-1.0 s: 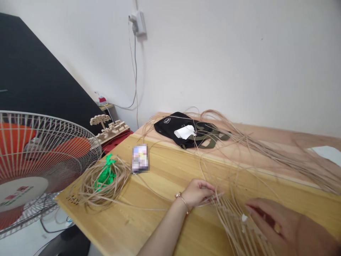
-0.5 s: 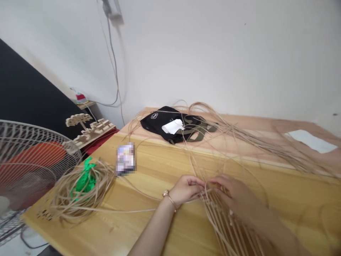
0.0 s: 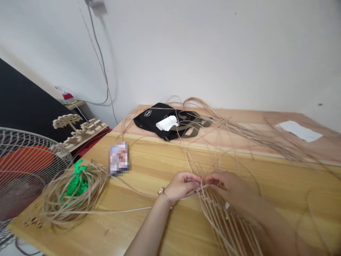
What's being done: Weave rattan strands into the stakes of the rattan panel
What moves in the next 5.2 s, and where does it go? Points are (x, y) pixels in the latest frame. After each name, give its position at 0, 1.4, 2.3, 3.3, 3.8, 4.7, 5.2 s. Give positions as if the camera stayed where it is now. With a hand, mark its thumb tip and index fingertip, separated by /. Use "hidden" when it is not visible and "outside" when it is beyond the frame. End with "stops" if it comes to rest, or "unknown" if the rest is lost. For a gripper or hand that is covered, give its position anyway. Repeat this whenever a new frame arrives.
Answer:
left hand: (204, 185)/(204, 183) (204, 187)/(204, 184) (206, 194)/(204, 186) (208, 197)/(206, 188) stops
right hand: (213, 185)/(206, 187) (209, 186)/(207, 193) (206, 187)/(205, 190) (204, 189)/(202, 193) stops

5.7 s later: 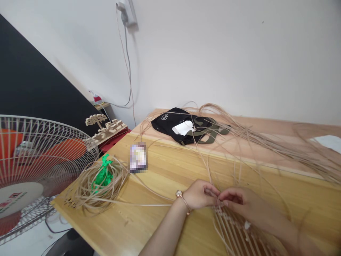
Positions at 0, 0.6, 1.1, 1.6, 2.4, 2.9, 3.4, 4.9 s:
woven rattan panel with stakes: (238, 228) (238, 229) (237, 229) (237, 229) (237, 229) (229, 229) hidden (236, 228)
long rattan weaving strand: (219, 198) (219, 198) (219, 199) (220, 199) (220, 198) (214, 218) hidden (213, 222)
left hand: (227, 207)/(224, 200) (225, 207)/(224, 199) (227, 207)/(224, 200) (227, 206)/(224, 199) (227, 207)/(224, 199) (227, 202)/(225, 197) (223, 196)/(219, 199) (226, 205)/(225, 200)
right hand: (224, 201)/(220, 204) (223, 203)/(220, 205) (224, 204)/(221, 204) (225, 205)/(221, 205) (223, 203)/(221, 205) (213, 190)/(210, 193) (144, 172)/(143, 163) (213, 170)/(208, 167)

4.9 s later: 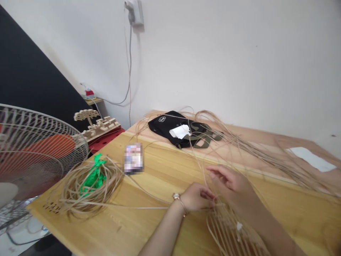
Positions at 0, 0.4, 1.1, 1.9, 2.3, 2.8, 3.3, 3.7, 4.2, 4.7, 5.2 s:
woven rattan panel with stakes: (229, 229) (232, 235) (232, 234) (229, 231) (227, 238) (226, 231) (228, 238) (233, 233) (235, 233) (236, 235) (232, 239)
long rattan weaving strand: (208, 224) (211, 230) (211, 225) (214, 229) (216, 232) (214, 232) (221, 217) (234, 209) (229, 204) (230, 202) (230, 207)
right hand: (212, 174)/(206, 171) (235, 206)/(227, 200) (232, 210)/(223, 193) (233, 213)/(225, 210) (228, 221)/(217, 215) (218, 236)/(213, 227) (228, 224)/(221, 223) (239, 212)/(235, 213) (231, 203)/(232, 211) (234, 201)/(230, 200) (232, 223)/(228, 226)

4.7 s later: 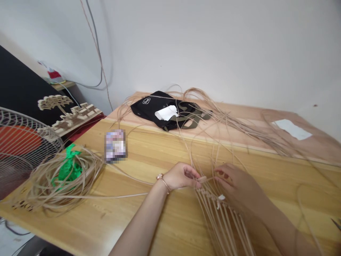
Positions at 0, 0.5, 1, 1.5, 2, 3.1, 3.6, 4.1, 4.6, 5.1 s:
woven rattan panel with stakes: (217, 206) (213, 210) (212, 209) (212, 210) (211, 209) (215, 209) (216, 208) (216, 206) (211, 214) (209, 213)
long rattan weaving strand: (214, 177) (214, 182) (213, 181) (210, 182) (205, 178) (208, 157) (229, 90) (206, 178) (204, 180) (205, 188)
left hand: (204, 189)/(202, 181) (204, 188)/(202, 181) (204, 187)/(202, 181) (204, 187)/(201, 179) (203, 187)/(201, 181) (203, 191)/(203, 185) (203, 190)/(203, 186) (204, 189)/(203, 183) (206, 177)/(199, 185) (204, 174)/(197, 182)
right hand: (218, 176)/(215, 175) (214, 196)/(211, 199) (217, 205)/(215, 211) (212, 190)/(209, 188) (202, 180)/(206, 175) (207, 158)/(207, 156) (229, 90)/(233, 100) (210, 176)/(214, 186) (205, 184)/(204, 190) (211, 198)/(204, 192)

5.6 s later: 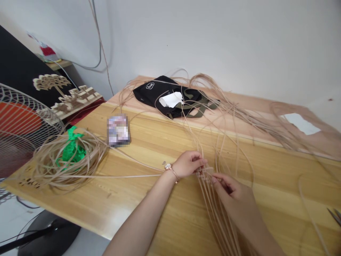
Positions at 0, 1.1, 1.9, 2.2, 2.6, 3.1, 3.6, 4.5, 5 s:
woven rattan panel with stakes: (214, 198) (219, 198) (221, 195) (220, 195) (221, 195) (221, 195) (220, 195) stops
long rattan weaving strand: (211, 174) (212, 167) (211, 168) (211, 168) (211, 168) (211, 168) (210, 168) (208, 168) (207, 168)
left hand: (211, 161)/(203, 166) (210, 159)/(203, 165) (211, 160)/(204, 165) (211, 160)/(203, 166) (211, 160)/(204, 165) (211, 160)/(203, 166) (212, 171)/(204, 166) (207, 175)/(208, 166) (208, 175)/(208, 166)
right hand: (214, 179)/(210, 177) (213, 172)/(211, 168) (211, 168)/(210, 170) (211, 169)/(209, 169) (212, 168)/(210, 170) (212, 168)/(209, 170) (213, 170)/(209, 171) (210, 169)/(209, 171) (208, 167)/(213, 171)

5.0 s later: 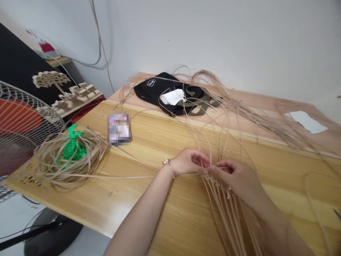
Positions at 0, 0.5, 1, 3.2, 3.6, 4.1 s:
long rattan weaving strand: (209, 167) (211, 167) (214, 169) hidden (229, 177) (226, 181)
left hand: (211, 175)/(211, 165) (212, 169)/(213, 164) (209, 179)/(213, 166) (214, 167)/(208, 169) (213, 164)/(208, 166) (212, 160)/(206, 162)

